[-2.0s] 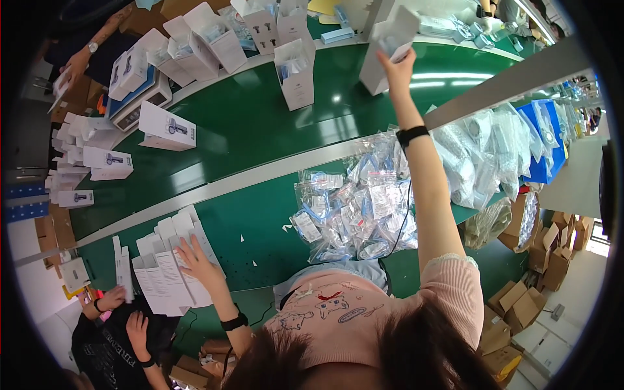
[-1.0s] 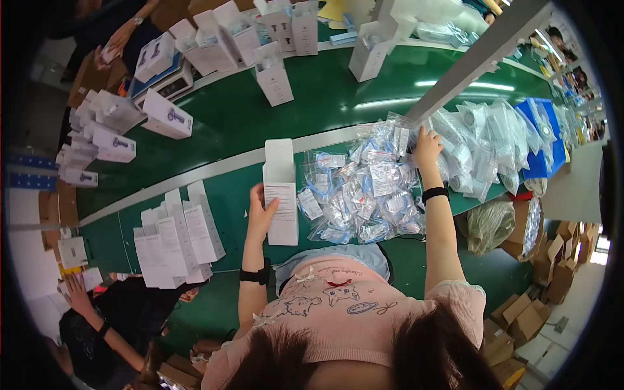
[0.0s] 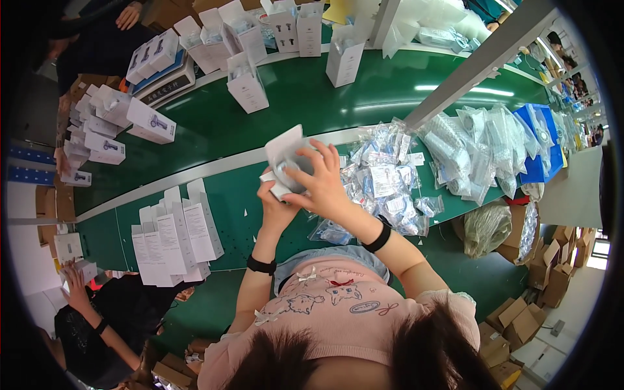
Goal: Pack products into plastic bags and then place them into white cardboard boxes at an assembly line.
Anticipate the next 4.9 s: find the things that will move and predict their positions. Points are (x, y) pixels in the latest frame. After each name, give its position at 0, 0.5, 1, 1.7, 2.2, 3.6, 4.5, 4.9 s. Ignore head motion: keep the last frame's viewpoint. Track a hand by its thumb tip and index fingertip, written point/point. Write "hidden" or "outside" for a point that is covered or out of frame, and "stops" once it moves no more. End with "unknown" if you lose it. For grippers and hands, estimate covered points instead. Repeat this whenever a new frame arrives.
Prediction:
white cardboard box: (288, 166) (275, 174) (276, 171) (374, 51) (274, 85) stops
white cardboard box: (203, 224) (203, 224) (203, 224) (203, 216) (254, 208) (272, 175) (268, 181) (265, 180)
bubble-wrapped handheld fan: (294, 171) (278, 179) hidden hidden hidden hidden hidden hidden
bubble-wrapped handheld fan: hidden hidden hidden (450, 150) (451, 148) (277, 180) (262, 188) hidden
small accessory bag: hidden (394, 140) (278, 172) (371, 52) (360, 50) hidden hidden hidden
small accessory bag: hidden hidden hidden hidden hidden hidden (322, 157) (260, 188)
left hand: (306, 194)/(272, 179) (287, 193)/(267, 179) (270, 180)/(265, 178) (218, 235)/(199, 213) (253, 202)/(233, 184) (293, 198)/(256, 191) (263, 185)/(255, 185) (256, 183)/(250, 181)
right hand: (304, 176)/(303, 158) (402, 143)/(408, 129) (291, 189)/(287, 179) (360, 73)/(386, 51) (423, 153)/(427, 144) (310, 157)/(308, 137) (334, 141)/(330, 126) (272, 188)/(263, 174)

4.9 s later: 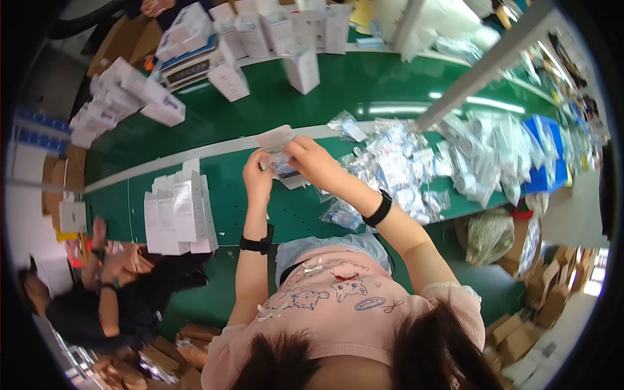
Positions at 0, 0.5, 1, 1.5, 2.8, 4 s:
white cardboard box: (283, 158) (292, 160) (301, 165) (342, 184) (342, 184) (286, 150)
small accessory bag: (279, 162) (282, 157) (281, 157) hidden hidden (284, 150)
small clear plastic bag: hidden (372, 223) (372, 223) (372, 223) (370, 223) (430, 174)
left hand: (273, 162)/(268, 160) (261, 155)/(257, 150) (262, 149)/(255, 144) (322, 231)/(337, 218) (324, 228)/(340, 220) (297, 176)/(268, 149)
right hand: (290, 163)/(284, 149) (274, 172)/(277, 169) (302, 209)/(306, 201) (357, 226)/(369, 231) (372, 227)/(375, 230) (435, 183)/(441, 181)

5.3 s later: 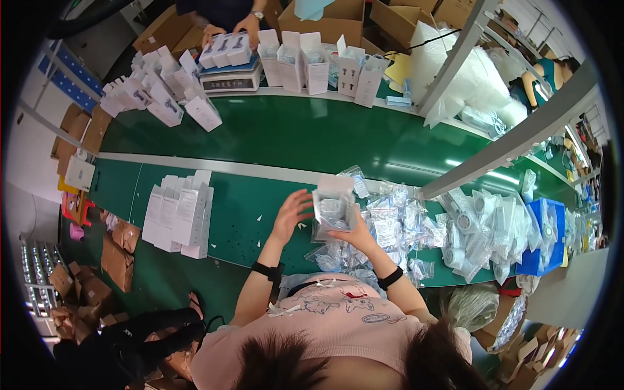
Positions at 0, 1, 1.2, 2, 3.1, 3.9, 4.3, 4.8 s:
white cardboard box: (333, 208) (400, 84) (394, 77) stops
white cardboard box: hidden hidden hidden hidden (261, 206) (349, 201) (364, 181) (355, 182)
stack of empty white boxes: (179, 214) (179, 214) (179, 214) (179, 214) (235, 207) stops
bubble-wrapped handheld fan: hidden hidden hidden hidden hidden (464, 206) (458, 205) (407, 174)
small accessory bag: (332, 208) (405, 84) (398, 75) hidden hidden hidden hidden hidden
left hand: (305, 213)/(306, 192) (346, 215)/(354, 197) (348, 216)/(356, 198) (227, 227)/(217, 215) (206, 221)/(197, 211) (328, 221)/(288, 176) (342, 211)/(329, 179) (349, 214)/(329, 188)
right hand: (329, 237)/(342, 200) (390, 90)/(415, 95) (382, 84)/(408, 88) (340, 213)/(339, 201) (265, 224)/(283, 201) (395, 219)/(406, 197) (446, 207)/(451, 194) (402, 173)/(436, 168)

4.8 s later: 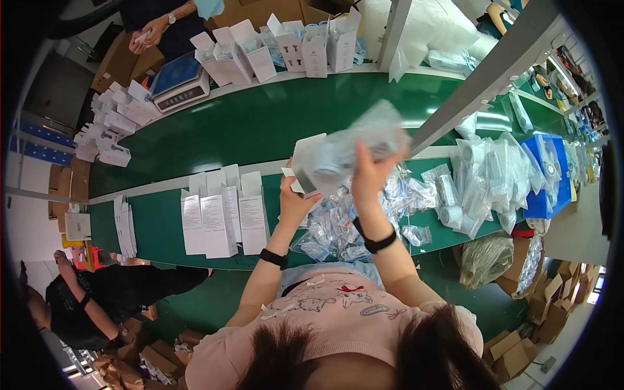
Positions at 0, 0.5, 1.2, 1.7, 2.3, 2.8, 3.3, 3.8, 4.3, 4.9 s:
white cardboard box: (307, 168) (294, 176) (278, 170) (272, 172) (273, 166) (349, 72) (226, 98) stops
white cardboard box: (253, 218) (253, 218) (253, 218) (253, 218) (253, 218) (253, 218) (253, 218) (265, 246) (284, 230) (286, 211)
bubble-wrapped handheld fan: (353, 148) (311, 153) (288, 178) (280, 176) hidden hidden hidden hidden hidden hidden
bubble-wrapped handheld fan: hidden hidden (433, 105) (433, 105) (433, 105) (433, 105) (420, 116) (451, 186) (343, 199) (298, 177)
small accessory bag: hidden hidden (363, 155) (289, 164) (263, 169) (348, 69) (227, 97) stops
left hand: (323, 196)/(294, 175) (318, 194)/(287, 186) (295, 193)/(263, 176) (279, 175)/(272, 175) (272, 170)/(266, 168) (337, 73)/(331, 69) (289, 183)/(276, 159) (273, 203)/(264, 184) (283, 224)/(261, 201) (289, 225)/(267, 196)
right hand: (359, 144)/(398, 128) (306, 147)/(329, 127) (367, 157)/(365, 145) (324, 156)/(325, 133) (287, 195)/(280, 176) (448, 146)/(451, 143) (432, 107)/(446, 101) (480, 189)/(496, 186) (381, 181)/(392, 161) (327, 165)/(337, 154)

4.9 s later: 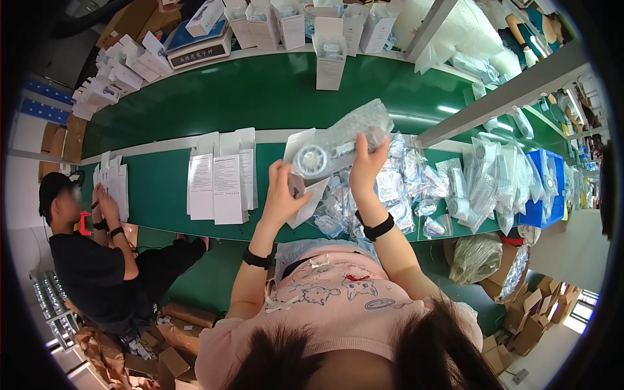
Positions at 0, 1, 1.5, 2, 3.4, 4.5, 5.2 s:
white cardboard box: (304, 180) (280, 165) (279, 158) (308, 137) (233, 75) stops
white cardboard box: (228, 183) (228, 183) (228, 183) (228, 183) (330, 155) (315, 131) (316, 131)
bubble-wrapped handheld fan: (341, 141) (279, 162) hidden hidden hidden hidden hidden
bubble-wrapped handheld fan: hidden hidden hidden (459, 89) (442, 100) (333, 136) (324, 123)
small accessory bag: hidden (339, 147) (279, 161) (317, 133) (362, 59) stops
left hand: (309, 194)/(292, 161) (273, 167)/(265, 167) (265, 159)/(260, 161) (272, 158)/(249, 139) (331, 168)/(313, 133) (324, 159)/(297, 141) (307, 132)/(299, 133)
right hand: (360, 137)/(371, 128) (342, 141)/(343, 130) (293, 181)/(284, 169) (323, 158)/(330, 119) (441, 102)/(459, 87) (378, 137)/(385, 122) (358, 135)/(363, 125)

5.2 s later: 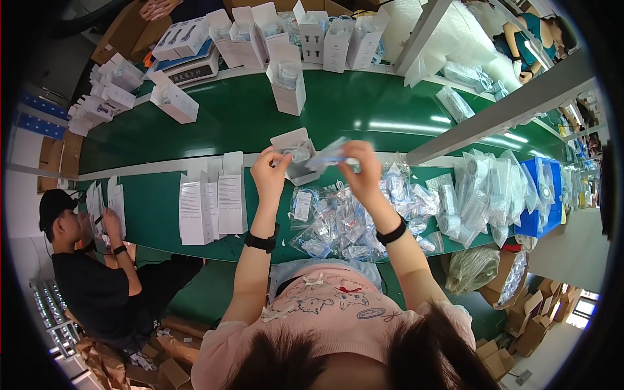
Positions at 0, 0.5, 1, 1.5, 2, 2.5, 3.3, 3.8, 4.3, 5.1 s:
white cardboard box: (297, 158) (292, 153) (313, 120) (274, 85) stops
white cardboard box: (231, 198) (231, 198) (251, 191) (280, 216) (285, 192) (301, 180) (253, 200) (256, 197) (251, 205) (378, 92)
white cardboard box: hidden hidden hidden hidden hidden hidden (215, 201) (215, 201) (215, 201) (258, 193)
bubble-wrapped handheld fan: (454, 103) (454, 103) (454, 103) (454, 103) (418, 104) (341, 119) (242, 227) hidden hidden hidden
small accessory bag: (331, 156) (295, 160) (313, 131) (338, 67) (338, 67) (338, 67) (338, 67) (338, 67) hidden hidden
small accessory bag: (302, 205) (302, 205) (302, 205) (302, 205) hidden hidden (304, 202) (261, 204) (252, 206) (380, 90)
left hand: (290, 158)/(282, 159) (262, 172)/(254, 161) (259, 226)/(249, 200) (274, 214)/(254, 195) (287, 206)/(264, 173) (307, 186)/(284, 166) (260, 214)/(243, 204) (247, 206)/(241, 205) (240, 205)/(234, 205) (260, 217)/(247, 186)
right hand: (339, 162)/(343, 153) (295, 188)/(293, 167) (314, 157)/(323, 120) (381, 106)/(392, 79) (411, 101)/(419, 97) (364, 115)/(379, 97) (311, 203)/(305, 188) (268, 217)/(259, 212) (270, 227)/(260, 199) (370, 126)/(392, 107)

